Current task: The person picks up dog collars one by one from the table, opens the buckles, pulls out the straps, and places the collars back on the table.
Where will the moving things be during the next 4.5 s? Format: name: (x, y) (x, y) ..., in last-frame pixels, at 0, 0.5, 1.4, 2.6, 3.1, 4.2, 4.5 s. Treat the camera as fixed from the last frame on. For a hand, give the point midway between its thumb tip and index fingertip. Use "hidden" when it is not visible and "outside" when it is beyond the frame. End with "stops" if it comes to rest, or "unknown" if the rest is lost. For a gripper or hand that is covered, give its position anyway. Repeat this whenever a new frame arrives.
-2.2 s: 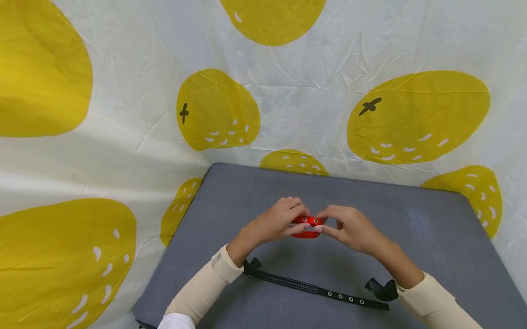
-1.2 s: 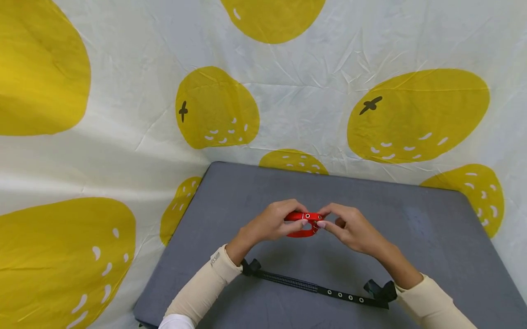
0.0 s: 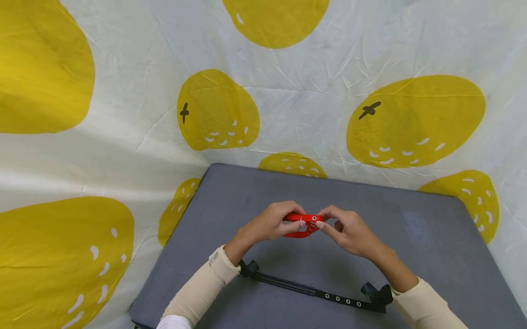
red dog collar: (302, 225) (302, 227) (303, 228) (302, 232) (305, 228) (311, 228) (312, 229)

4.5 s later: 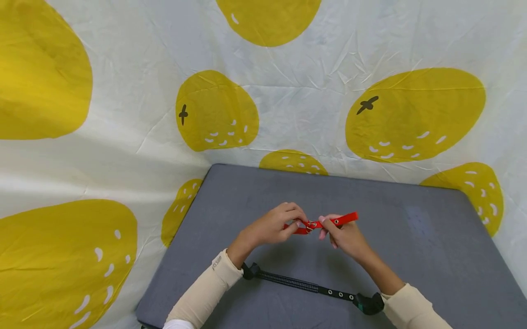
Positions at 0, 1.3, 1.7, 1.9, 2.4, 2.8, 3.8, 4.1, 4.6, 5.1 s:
red dog collar: (311, 226) (312, 225) (310, 225) (308, 223) (302, 215) (299, 217) (301, 224) stops
left hand: (310, 227) (311, 229) (311, 231) (312, 230) (310, 222) (309, 220) (309, 221) (307, 219) (310, 220) (308, 216)

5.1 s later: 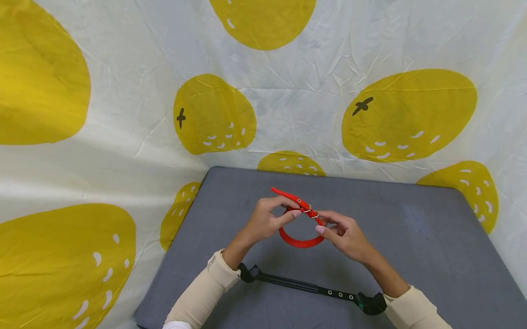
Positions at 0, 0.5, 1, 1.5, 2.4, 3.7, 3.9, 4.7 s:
red dog collar: (301, 223) (301, 224) (301, 225) (300, 226) (301, 228) (300, 234) (302, 234) (304, 231)
left hand: (305, 215) (306, 217) (303, 213) (305, 217) (300, 213) (308, 228) (311, 232) (308, 228)

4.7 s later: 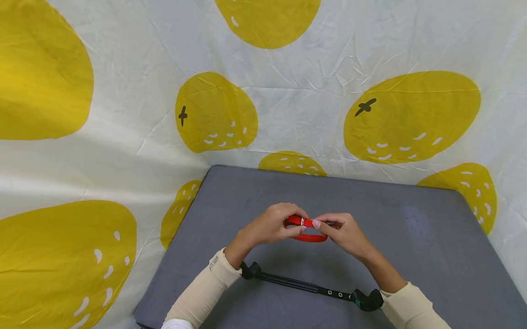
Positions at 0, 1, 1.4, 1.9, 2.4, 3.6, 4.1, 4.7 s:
left hand: (311, 226) (311, 226) (311, 228) (308, 226) (307, 226) (300, 220) (285, 213) (268, 213)
right hand: (320, 226) (319, 229) (313, 230) (316, 230) (322, 232) (334, 220) (353, 216) (362, 214)

